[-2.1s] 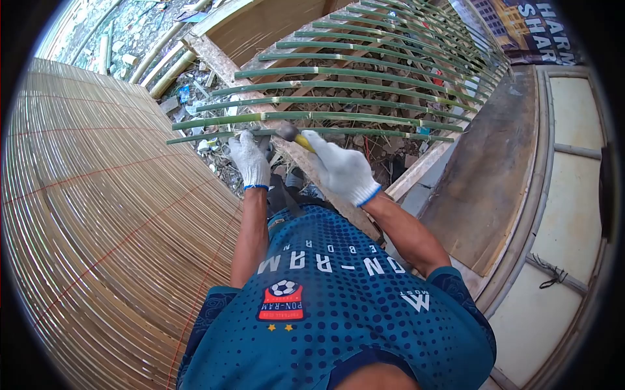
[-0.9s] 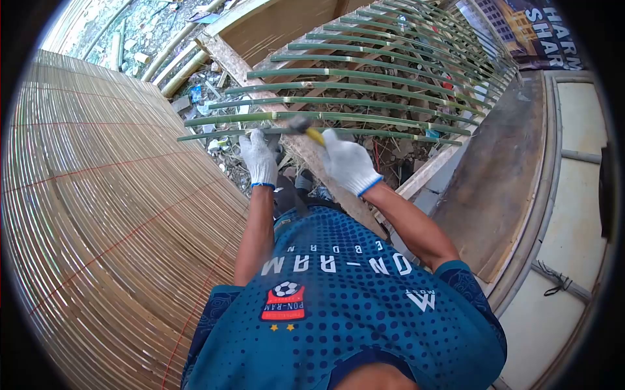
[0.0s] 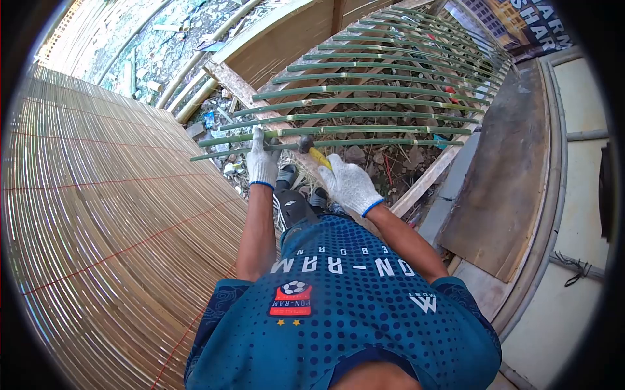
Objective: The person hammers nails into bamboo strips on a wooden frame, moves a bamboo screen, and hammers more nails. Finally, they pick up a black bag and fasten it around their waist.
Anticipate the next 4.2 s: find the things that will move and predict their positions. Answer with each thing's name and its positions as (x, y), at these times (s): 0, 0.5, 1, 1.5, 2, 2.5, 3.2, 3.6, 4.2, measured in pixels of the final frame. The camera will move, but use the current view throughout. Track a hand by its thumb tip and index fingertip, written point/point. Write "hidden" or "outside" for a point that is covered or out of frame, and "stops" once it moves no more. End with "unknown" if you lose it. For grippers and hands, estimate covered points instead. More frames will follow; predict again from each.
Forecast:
hammer with yellow and black handle: (324, 162) (319, 175) (323, 177) (329, 182) stops
left hand: (256, 131)/(262, 131) (252, 130)/(259, 131) (240, 136)/(258, 137) (260, 126)/(253, 133) (255, 125)/(251, 129) (281, 136)/(273, 130) (284, 133)/(266, 139) (282, 131)/(266, 138) (277, 130)/(265, 136)
right hand: (322, 170)/(332, 165) (314, 182)/(320, 171) (318, 183)/(326, 174) (327, 191)/(337, 185) stops

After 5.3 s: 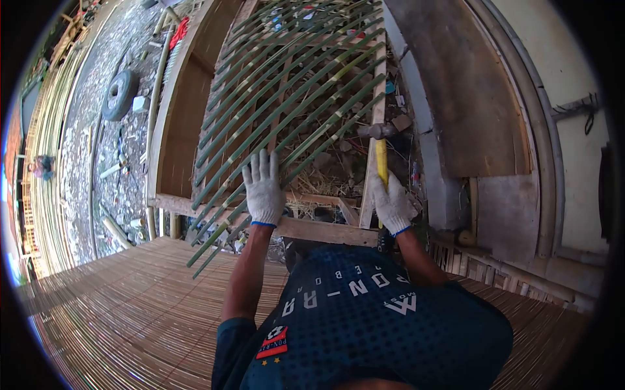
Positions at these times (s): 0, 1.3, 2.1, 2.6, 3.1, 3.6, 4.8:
hammer with yellow and black handle: (383, 174) (371, 172) stops
left hand: (279, 181)/(273, 151) (271, 113)/(247, 92) (260, 92)/(249, 71) (260, 92)/(250, 71) (260, 93)/(254, 72) (263, 94)/(254, 72) (257, 123)/(252, 98)
right hand: (374, 176)/(375, 179) (360, 174)/(373, 180) (358, 175)/(373, 181) (357, 174)/(371, 182) stops

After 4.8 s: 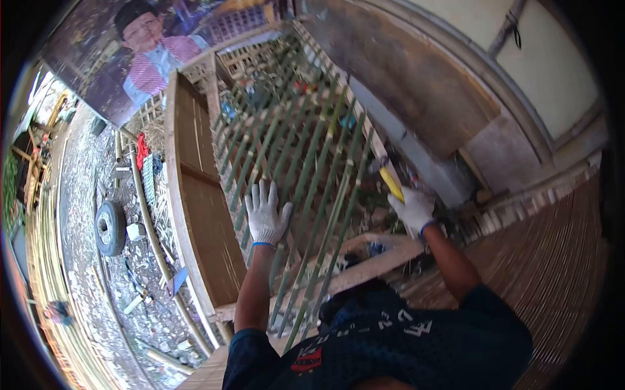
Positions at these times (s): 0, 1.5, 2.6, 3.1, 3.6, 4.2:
left hand: (289, 203)/(273, 183) (329, 287)/(308, 271) (312, 292)/(302, 284) (312, 293)/(302, 285) (314, 296)/(304, 287) (325, 290)/(321, 281)

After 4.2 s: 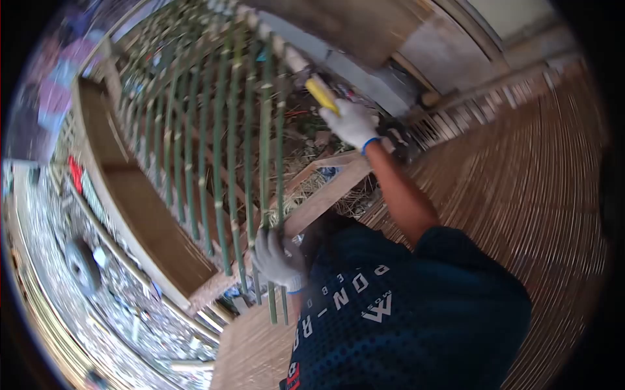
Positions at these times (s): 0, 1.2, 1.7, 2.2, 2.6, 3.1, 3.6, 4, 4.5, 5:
hammer with yellow and black handle: (330, 103) (257, 258) (206, 323) (178, 309) (179, 309) (171, 309) (164, 304) (165, 302) (82, 220) (88, 157)
left hand: (283, 238)/(274, 230) (284, 240)/(265, 234) (237, 363)/(235, 354) (255, 360)/(258, 356) (256, 361)/(259, 357) (256, 358)/(262, 353) (230, 358)/(237, 349) (220, 347)/(227, 347) (122, 295)/(129, 294) (139, 296)/(146, 299)
right hand: (324, 112)/(334, 108) (255, 272)/(258, 263) (194, 330)/(196, 323) (174, 318)/(177, 305) (176, 315)/(177, 305) (170, 316)/(176, 310) (163, 312)/(175, 308) (164, 309)/(177, 304) (80, 226)/(88, 223) (86, 161)/(89, 146)

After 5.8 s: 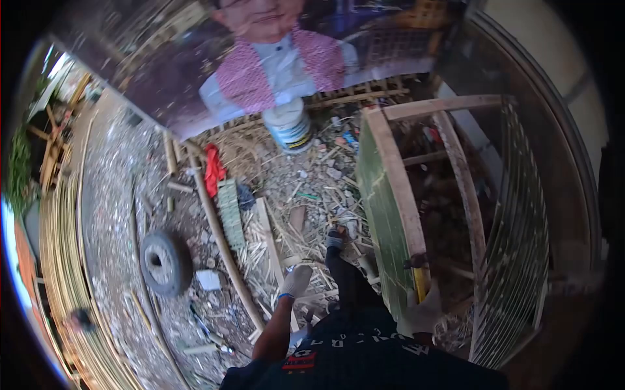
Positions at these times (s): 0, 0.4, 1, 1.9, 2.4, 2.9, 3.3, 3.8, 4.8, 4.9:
hammer with yellow and black handle: (421, 290) (421, 289) (422, 290) (341, 197) (245, 110) (292, 86) (335, 88) (336, 83) (340, 88) (335, 91)
left hand: (310, 270)/(309, 267) (357, 143)/(355, 140) (387, 107)/(396, 107) (410, 118)/(400, 128) (391, 94)/(405, 105) (387, 111)/(397, 120) (388, 108)/(399, 119) (387, 109)/(399, 121) (385, 112)/(396, 121) (382, 112)/(393, 122)
right hand: (413, 292)/(431, 279) (412, 288)/(432, 282) (417, 291)/(435, 282) (346, 197)/(342, 194) (237, 116)/(247, 120) (284, 90)/(297, 91) (330, 90)/(338, 85) (331, 88)/(337, 82) (340, 87)/(343, 78) (332, 90)/(336, 82)

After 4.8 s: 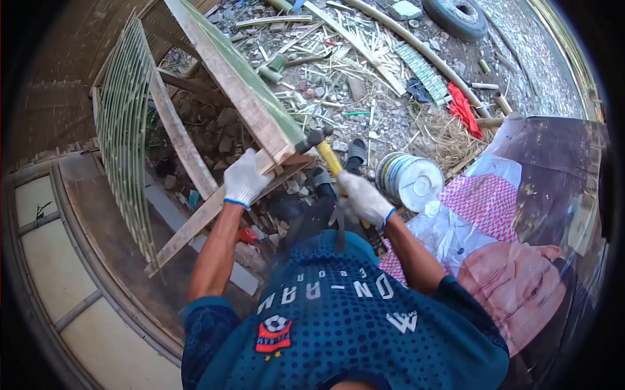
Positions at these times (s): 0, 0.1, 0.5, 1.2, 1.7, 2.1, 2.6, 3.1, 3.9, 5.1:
hammer with yellow and black handle: (339, 174) (345, 170) (376, 185) (381, 144) (378, 134) (405, 147) (396, 76) (384, 24) hidden outside
left hand: (274, 171)/(257, 162) (277, 168)/(259, 159) (291, 164)/(275, 144) (282, 191)/(259, 181) (306, 211)/(302, 211) (358, 132)/(351, 130) (325, 68)/(321, 74) (275, 8)/(274, 18) (233, 0)/(233, 8) outside
right hand: (339, 175)/(341, 194) (349, 168)/(350, 189) (372, 188)/(372, 203) (371, 142)/(386, 151) (372, 134)/(386, 145) (398, 146)/(405, 162) (416, 138)/(423, 147) (379, 30)/(386, 37) outside outside

